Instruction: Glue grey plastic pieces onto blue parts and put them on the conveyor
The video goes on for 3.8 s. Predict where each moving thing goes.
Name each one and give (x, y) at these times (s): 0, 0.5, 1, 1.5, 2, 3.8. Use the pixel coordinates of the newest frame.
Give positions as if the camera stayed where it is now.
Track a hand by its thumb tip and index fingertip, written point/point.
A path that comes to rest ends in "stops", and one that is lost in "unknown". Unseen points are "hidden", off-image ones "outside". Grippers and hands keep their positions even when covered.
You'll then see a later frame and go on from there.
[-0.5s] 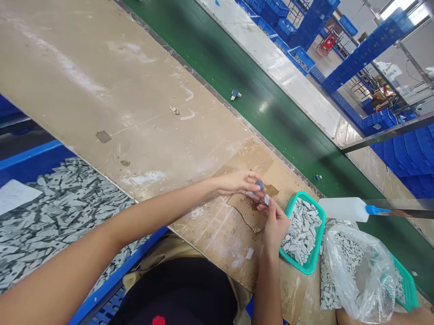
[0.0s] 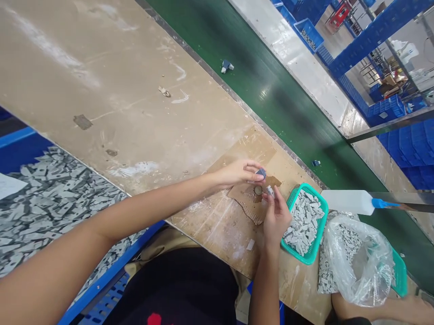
blue plastic part: (261, 173) (263, 163) (264, 162) (260, 192) (255, 194) hidden
small grey plastic piece: (270, 190) (262, 188) (260, 188) (270, 193) (266, 192) hidden
left hand: (267, 180)/(265, 173) (261, 167)/(262, 162) (262, 167)/(261, 165) (261, 201)/(264, 192) (263, 199)/(264, 192) unknown
right hand: (271, 197)/(273, 187) (263, 197)/(262, 189) (262, 198)/(260, 190) (274, 203)/(273, 195) (271, 206)/(268, 195) unknown

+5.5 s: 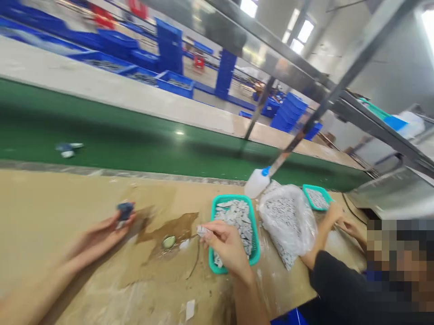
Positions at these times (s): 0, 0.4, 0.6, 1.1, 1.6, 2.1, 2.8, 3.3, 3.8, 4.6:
blue plastic part: hidden (141, 217) (146, 218) (152, 215) (157, 213) (175, 234) (176, 235) (167, 226) (154, 224) hidden
small grey plastic piece: (202, 231) (174, 237) (176, 236) (164, 245) (162, 246) (168, 239) (157, 241) (152, 231) (139, 221) hidden
right hand: (206, 230)/(200, 225) (172, 241)/(175, 234) (176, 244)/(180, 232) (169, 249)/(167, 242) (168, 250)/(166, 243) (172, 246)/(172, 237) (170, 249)/(150, 244) (171, 235)/(172, 221) (226, 207)/(224, 203) (233, 212)/(226, 201)

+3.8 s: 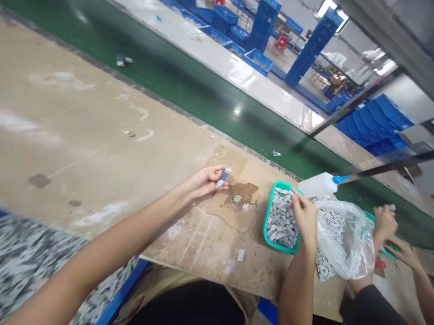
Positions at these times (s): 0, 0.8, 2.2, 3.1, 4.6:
blue plastic part: (224, 176) hidden (157, 87) stops
blue plastic part: (276, 153) (276, 153) (237, 167) (225, 164) (222, 165)
small grey plastic piece: hidden hidden (299, 192) (242, 200) (235, 196)
right hand: (292, 192)/(287, 187) (287, 198)/(282, 186) (305, 194)/(300, 187) (241, 198)/(244, 195) (239, 202)/(237, 197)

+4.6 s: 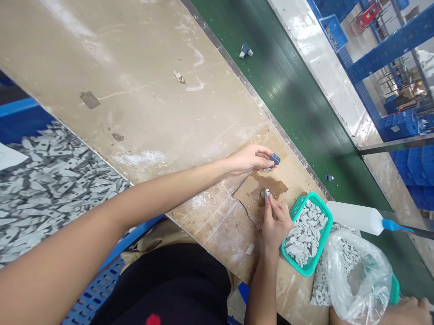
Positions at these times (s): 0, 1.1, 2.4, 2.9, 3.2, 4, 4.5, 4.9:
blue plastic part: (275, 159) (289, 194) (285, 175) (309, 169) (301, 115) (252, 37) stops
blue plastic part: (329, 178) (329, 178) (329, 178) (329, 178) (329, 178) (340, 163) (316, 183) (290, 153)
small grey plastic piece: (267, 193) (281, 195) (272, 164) (297, 160) (294, 112) hidden hidden hidden
small grey plastic piece: hidden hidden hidden hidden hidden (316, 203) (302, 213) (276, 198)
left hand: (277, 167)/(276, 161) (273, 200)/(279, 196) (266, 172)/(272, 163) (304, 166)/(290, 150) (294, 116)/(289, 109) (301, 150)/(299, 134) (280, 165)/(277, 154) (275, 153)/(273, 147)
right hand: (269, 201)/(268, 195) (284, 207)/(285, 197) (345, 227)/(379, 234) (311, 217)/(310, 207) (304, 211)/(303, 207) (315, 206)/(309, 205) (308, 217)/(299, 208) (277, 205)/(277, 196)

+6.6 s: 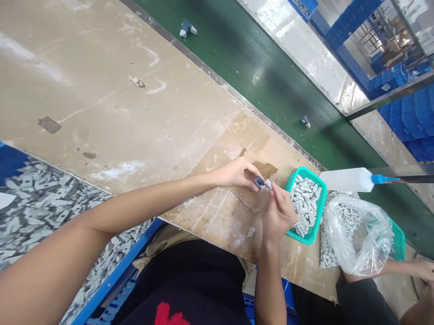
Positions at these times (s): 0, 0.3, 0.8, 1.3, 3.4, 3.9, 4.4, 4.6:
blue plastic part: (260, 182) (259, 182) (249, 173) (235, 159) hidden hidden (201, 38) (201, 38)
blue plastic part: (306, 121) (306, 121) (306, 121) (306, 121) hidden hidden (259, 143) (254, 142)
small grey plastic piece: (268, 184) (264, 180) (261, 172) (262, 162) hidden hidden hidden hidden
left hand: (262, 196)/(266, 185) (261, 193)/(268, 184) (262, 180)/(267, 171) (266, 165)/(262, 159) unknown
right hand: (273, 191)/(271, 182) (273, 194)/(267, 180) (266, 192)/(262, 170) (291, 192)/(292, 167) (296, 184)/(300, 179) (300, 180)/(297, 175) (311, 177)/(305, 173) (320, 182)/(314, 172)

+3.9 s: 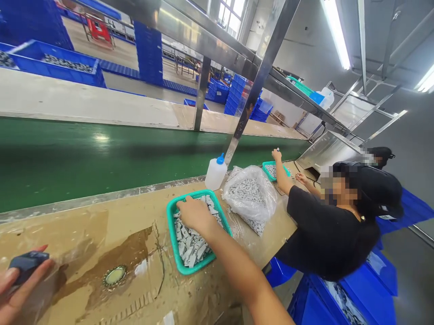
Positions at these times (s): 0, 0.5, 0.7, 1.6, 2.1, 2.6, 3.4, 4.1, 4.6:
blue plastic part: hidden (12, 279) (12, 280) (38, 269) (49, 259) (59, 257) (112, 273) (112, 272) (22, 289)
small grey plastic piece: hidden hidden (172, 211) (115, 282) (105, 285) (99, 290) (110, 269) (89, 276) (15, 281)
right hand: (181, 214)/(177, 212) (175, 208)/(172, 208) (170, 212)/(165, 206) (101, 291)/(125, 265) (108, 290)/(114, 272) (103, 295)/(109, 280) (114, 276)/(118, 259) (104, 282)/(91, 275) (153, 219)/(154, 205)

